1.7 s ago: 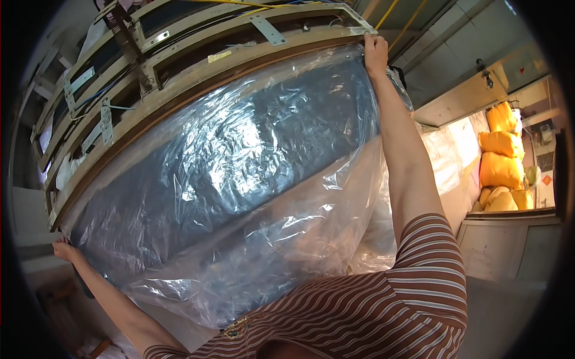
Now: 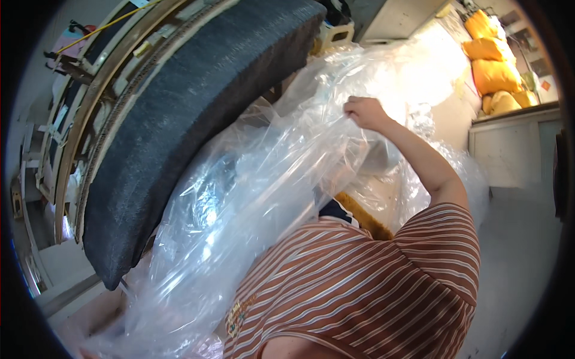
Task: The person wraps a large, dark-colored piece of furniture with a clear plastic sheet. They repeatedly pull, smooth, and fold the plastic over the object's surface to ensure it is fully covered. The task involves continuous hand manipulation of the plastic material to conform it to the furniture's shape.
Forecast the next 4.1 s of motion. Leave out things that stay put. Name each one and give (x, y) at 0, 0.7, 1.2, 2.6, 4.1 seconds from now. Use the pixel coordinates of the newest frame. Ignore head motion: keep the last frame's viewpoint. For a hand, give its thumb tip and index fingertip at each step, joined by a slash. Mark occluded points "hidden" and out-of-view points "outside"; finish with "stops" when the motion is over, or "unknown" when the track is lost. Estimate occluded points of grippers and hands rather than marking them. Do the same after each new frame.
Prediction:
clear plastic sheet: (256, 193) (241, 120) (194, 177) (239, 159) (256, 161)
right hand: (352, 112)/(351, 111) outside outside (421, 17)/(425, 10) (326, 36)/(326, 16)

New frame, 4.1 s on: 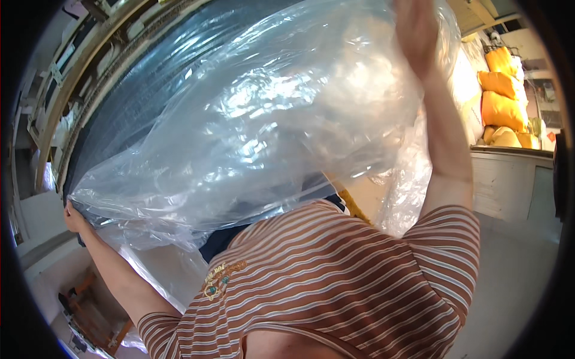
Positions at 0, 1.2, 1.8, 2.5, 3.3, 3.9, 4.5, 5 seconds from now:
clear plastic sheet: (261, 130) (196, 178) (182, 182) (203, 134) (226, 106) (198, 105) (197, 100) (196, 99)
left hand: (69, 201)/(68, 206) (70, 191)/(69, 196) (67, 195)/(68, 197) (68, 199)/(69, 200) (75, 259)/(74, 258) (62, 224)/(62, 222) (57, 192)/(58, 193) (53, 206)/(56, 200)
right hand: (368, 21)/(372, 4) (315, 166)/(313, 166) (190, 173)/(186, 163) (394, 19)/(387, 13) outside outside outside outside

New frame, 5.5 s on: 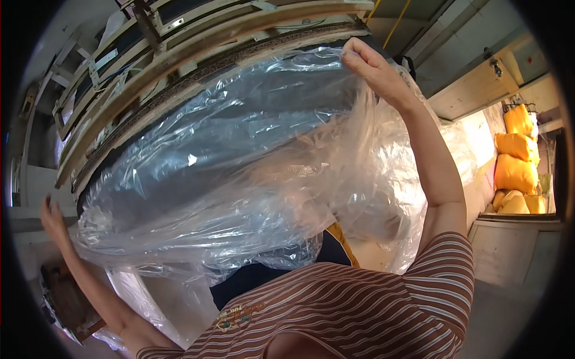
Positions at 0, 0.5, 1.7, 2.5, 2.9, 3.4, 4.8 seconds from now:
clear plastic sheet: (256, 166) (308, 198) (238, 236) (222, 244) (288, 244) (331, 205) (211, 189)
left hand: (52, 200)/(46, 196) (284, 121)/(285, 127) (279, 189)/(273, 187) (120, 228)/(118, 224) (67, 261)/(64, 259) (105, 181)/(105, 182) (93, 191)/(93, 191)
right hand: (344, 56)/(351, 63) (377, 96)/(381, 101) (375, 108)/(383, 107) (359, 200)/(366, 198) (468, 184)/(469, 175) (431, 162)/(430, 161) (191, 108)/(187, 101)

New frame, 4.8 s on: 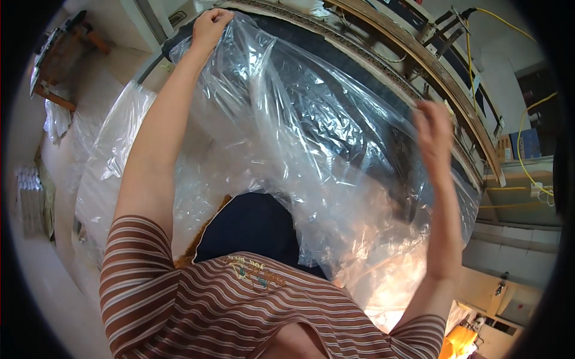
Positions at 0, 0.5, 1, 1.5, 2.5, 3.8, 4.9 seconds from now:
clear plastic sheet: (314, 148) (316, 145) (381, 201) (379, 193) (372, 195) (330, 123) (309, 113)
left hand: (233, 15)/(229, 15) (233, 13)/(230, 13) (225, 9)/(222, 8) (195, 19)/(190, 17) (112, 92)/(112, 87) outside (173, 17)/(170, 16)
right hand: (418, 113)/(421, 108) (353, 138)/(371, 136) (496, 255)/(506, 252) (455, 217)/(459, 213) (456, 169)/(460, 168) (483, 185)/(484, 189) (477, 203)/(475, 203)

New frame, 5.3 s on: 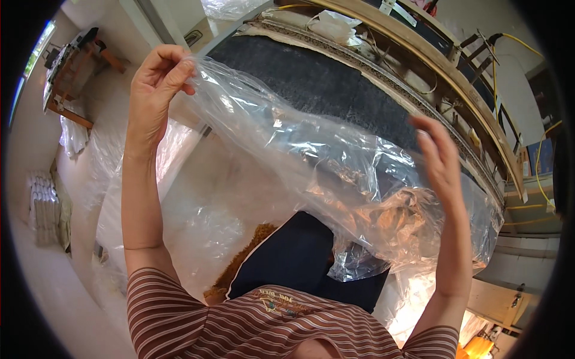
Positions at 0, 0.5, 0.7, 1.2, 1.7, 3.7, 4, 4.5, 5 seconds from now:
clear plastic sheet: (346, 175) (338, 174) (374, 171) (388, 171) (389, 170) (400, 213) (403, 223) (413, 231) (408, 232)
left hand: (189, 63)/(189, 58) (199, 87)/(199, 88) (292, 72)/(291, 70) (378, 67)/(372, 62) (363, 55)/(350, 55) (340, 169)/(338, 177) (351, 170)/(350, 180) (391, 202)/(386, 192) (380, 209)/(373, 202)
right hand: (422, 139)/(418, 124) (416, 125)/(408, 129) (467, 118)/(459, 115) (457, 136)/(457, 136) (457, 136)/(466, 146) (379, 235)/(375, 234) (384, 253)/(380, 254) (390, 263)/(389, 259) (392, 264)/(391, 260)

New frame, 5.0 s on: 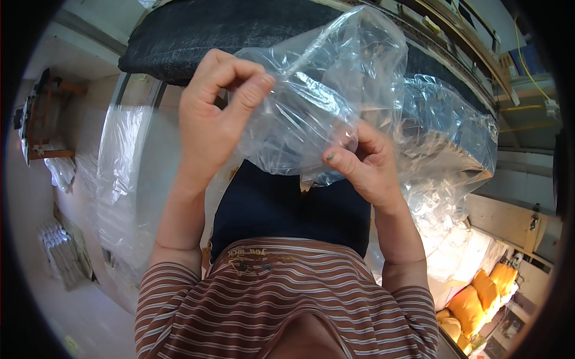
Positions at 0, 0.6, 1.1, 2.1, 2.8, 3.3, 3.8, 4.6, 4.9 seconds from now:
clear plastic sheet: (332, 108) (322, 109) (308, 118) (322, 114) (310, 124) (315, 119) (297, 128) (298, 127) (311, 80)
left hand: (271, 85)/(264, 82) (239, 66)/(250, 80) (233, 64)/(244, 78) (234, 97)/(246, 106) (215, 74)/(229, 98) (217, 68)/(231, 91) (214, 62)/(226, 83) (230, 171)/(222, 161) (189, 48)/(192, 49)
right hand: (327, 156)/(330, 154) (370, 70)/(381, 48) (319, 70)/(319, 61) (271, 148)/(269, 143) (319, 141)/(323, 142) (319, 136)/(328, 141) (304, 64)/(303, 44) (311, 74)/(309, 67) (403, 16)/(392, 20)

